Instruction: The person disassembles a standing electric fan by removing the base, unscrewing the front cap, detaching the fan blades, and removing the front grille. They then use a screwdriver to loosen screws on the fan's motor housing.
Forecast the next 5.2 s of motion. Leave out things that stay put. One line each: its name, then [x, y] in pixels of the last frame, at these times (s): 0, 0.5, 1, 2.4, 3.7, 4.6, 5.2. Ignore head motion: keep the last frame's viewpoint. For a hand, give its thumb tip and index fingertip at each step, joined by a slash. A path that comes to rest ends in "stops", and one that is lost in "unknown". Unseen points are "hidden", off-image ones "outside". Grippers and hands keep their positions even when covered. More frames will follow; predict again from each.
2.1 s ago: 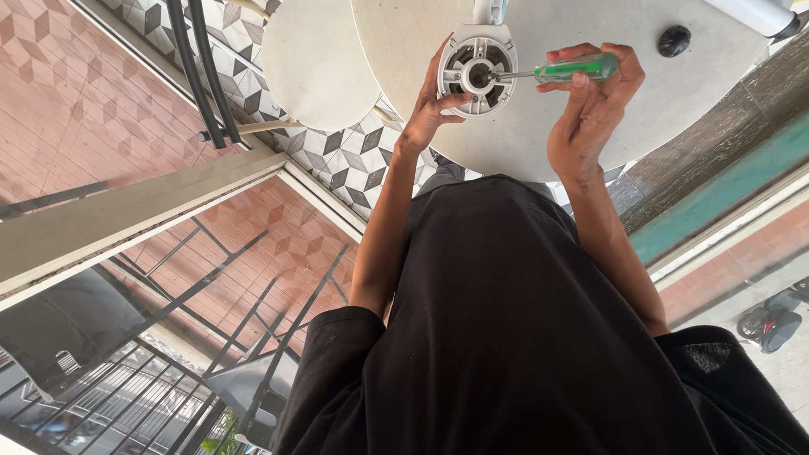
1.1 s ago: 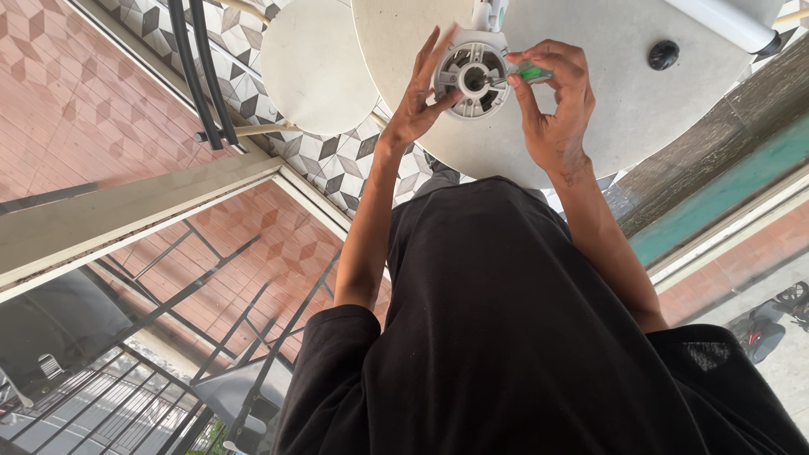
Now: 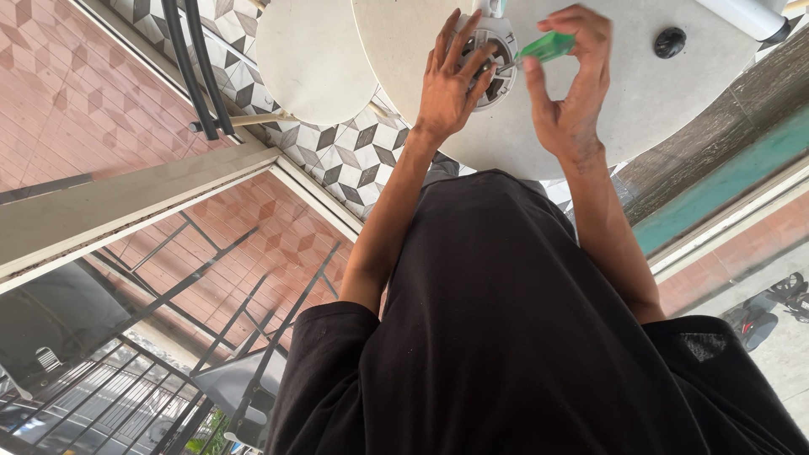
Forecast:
right hand: [526, 57]/[556, 24] [516, 59]/[546, 31] [535, 51]/[565, 17] [523, 38]/[544, 6] [539, 40]/[553, 15] [526, 46]/[544, 38] [537, 44]/[562, 30]

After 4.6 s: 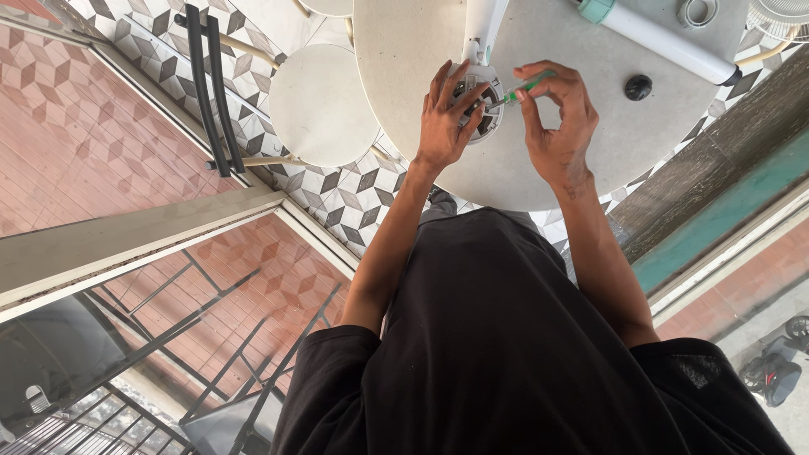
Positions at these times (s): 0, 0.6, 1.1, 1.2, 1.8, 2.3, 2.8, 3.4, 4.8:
right hand: [517, 90]/[532, 83] [527, 89]/[548, 77] [522, 90]/[535, 67] [516, 91]/[528, 68] [522, 86]/[540, 56] [518, 92]/[538, 67] [519, 89]/[543, 63] [522, 84]/[538, 58] [523, 85]/[559, 56]

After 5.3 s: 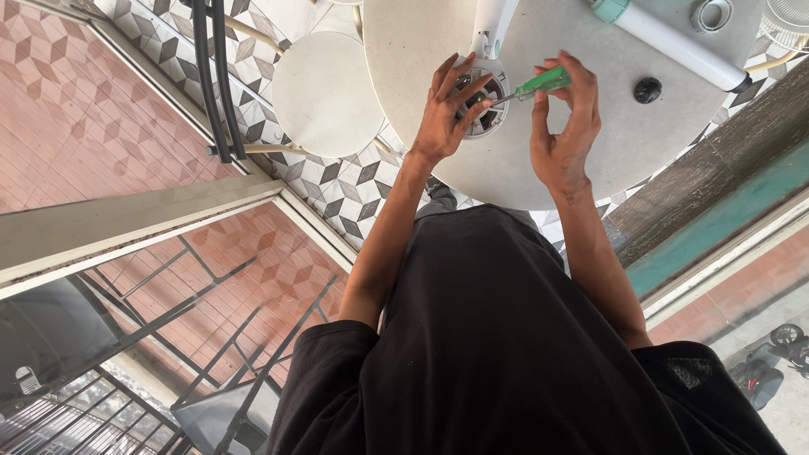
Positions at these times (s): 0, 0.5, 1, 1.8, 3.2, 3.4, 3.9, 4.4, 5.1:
green-handled screwdriver: [537, 85] [536, 85] [537, 84] [533, 111] [509, 122] [518, 109] [514, 111] [518, 109] [520, 117]
left hand: [491, 107]/[491, 79] [492, 107]/[491, 79] [493, 107]/[492, 80] [496, 109]/[495, 82] [496, 109]/[496, 81] [496, 110]/[496, 81] [494, 109]/[494, 82] [496, 112]/[494, 101] [496, 105]/[495, 106]
right hand: [538, 93]/[561, 61] [517, 92]/[546, 61] [530, 87]/[555, 59] [536, 111]/[560, 81] [503, 121]/[517, 100] [518, 114]/[530, 85] [512, 118]/[524, 93] [513, 118]/[529, 93] [506, 123]/[526, 97]

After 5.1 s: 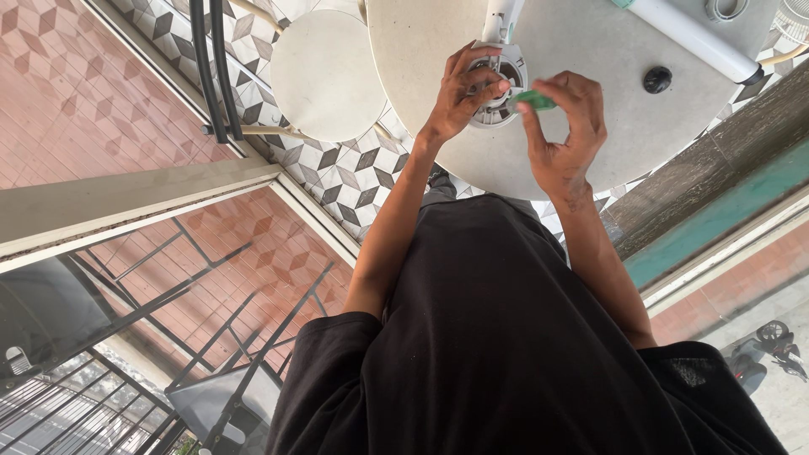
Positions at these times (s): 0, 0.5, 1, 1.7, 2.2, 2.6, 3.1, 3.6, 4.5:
green-handled screwdriver: [532, 100] [529, 96] [524, 99] [526, 91] [528, 93] [527, 90] [521, 109] [509, 110] [523, 101]
left hand: [506, 89]/[504, 90] [496, 88]/[497, 93] [496, 87]/[496, 91] [495, 86]/[495, 91] [494, 88]/[495, 92] [493, 88]/[493, 92] [485, 95]/[480, 70] [490, 98]/[490, 102] [489, 92]/[489, 96]
right hand: [518, 106]/[540, 78] [520, 103]/[542, 76] [512, 101]/[528, 83] [515, 100]/[541, 72] [519, 103]/[540, 78] [521, 97]/[538, 73] [510, 113]/[531, 92] [504, 115]/[525, 95] [505, 113]/[526, 87]

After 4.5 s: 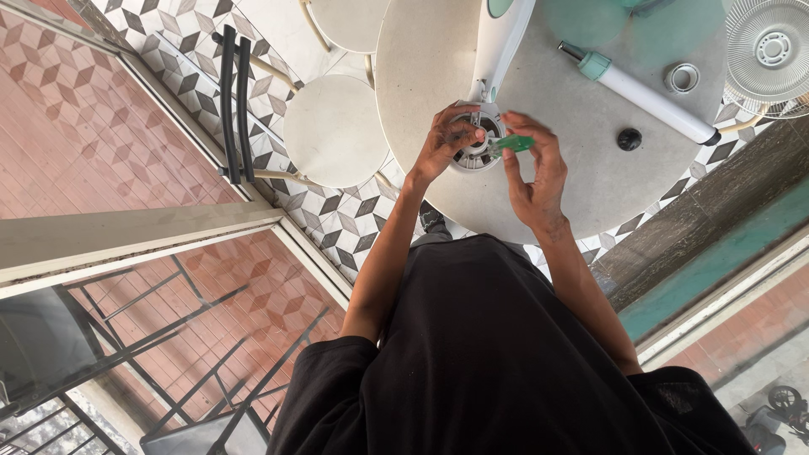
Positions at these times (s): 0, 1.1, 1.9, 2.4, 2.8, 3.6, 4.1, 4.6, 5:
green-handled screwdriver: [511, 144] [500, 149] [501, 149] [512, 139] [508, 148] [501, 128] [475, 122] [477, 120] [461, 113]
left hand: [482, 136]/[483, 140] [476, 131]/[481, 134] [447, 116]/[478, 112] [451, 118]/[478, 108] [450, 116]/[478, 110] [429, 117]/[472, 109] [427, 115]/[469, 104] [430, 115]/[470, 104] [436, 113]/[458, 103]
right hand: [495, 155]/[513, 133] [489, 156]/[503, 138] [488, 151]/[501, 136] [497, 146]/[515, 125] [493, 148]/[508, 128] [501, 135]/[515, 109] [473, 128]/[476, 105] [470, 126]/[472, 104] [453, 125]/[455, 103]

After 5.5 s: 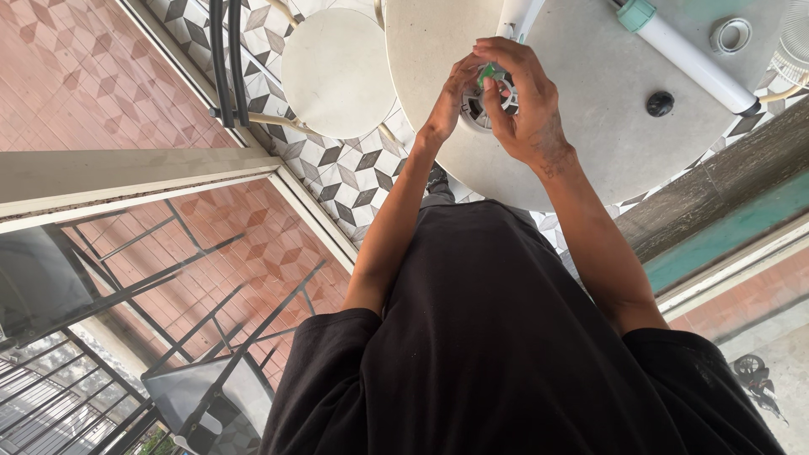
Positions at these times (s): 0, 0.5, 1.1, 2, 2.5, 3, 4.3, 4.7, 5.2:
green-handled screwdriver: [488, 75] [493, 81] [501, 67] [502, 79] [506, 64] stops
left hand: [467, 70]/[485, 52] [457, 67]/[484, 52] [449, 74]/[485, 55] [454, 68]/[495, 58] stops
right hand: [482, 81]/[485, 54] [484, 85]/[494, 61] [493, 76]/[502, 51] [489, 82]/[502, 56] [503, 71]/[513, 42] [492, 68]/[503, 37] [500, 65]/[511, 35] [492, 75]/[506, 45] [505, 70]/[518, 35]

